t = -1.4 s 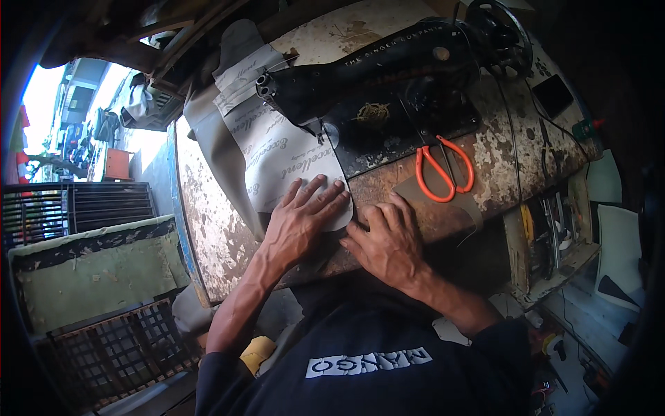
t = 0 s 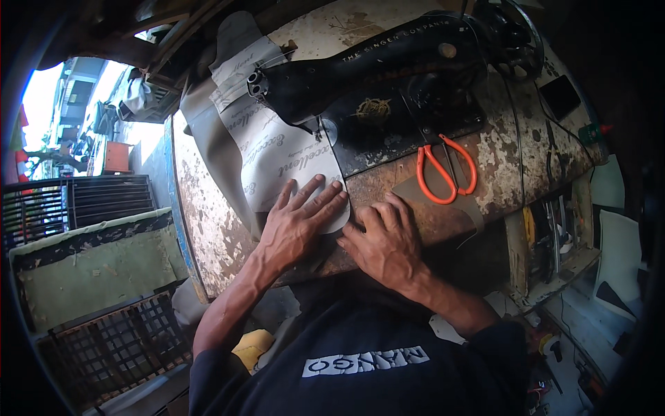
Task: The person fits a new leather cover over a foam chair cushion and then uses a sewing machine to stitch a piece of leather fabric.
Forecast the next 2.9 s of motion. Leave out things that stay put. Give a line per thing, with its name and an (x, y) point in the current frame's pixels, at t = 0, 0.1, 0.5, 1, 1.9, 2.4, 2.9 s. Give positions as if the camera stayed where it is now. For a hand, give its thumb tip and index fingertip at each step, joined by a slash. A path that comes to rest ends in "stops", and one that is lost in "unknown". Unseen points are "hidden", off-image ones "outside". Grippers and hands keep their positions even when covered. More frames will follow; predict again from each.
grey leather piece with white printed backing: (262, 137) (260, 139) (257, 137) (251, 121) (248, 128) (239, 120) (242, 121)
left hand: (324, 228)/(344, 193) (322, 228)/(343, 194) (320, 219)/(339, 184) (319, 195)/(334, 166) (298, 222)/(288, 209) (319, 193)/(317, 172) (317, 175)/(328, 159)
right hand: (345, 244)/(351, 230) (345, 243)/(350, 229) (343, 233)/(346, 220) (341, 209)/(344, 198) (340, 183)/(336, 172) (341, 199)/(336, 189) (343, 211)/(339, 196)

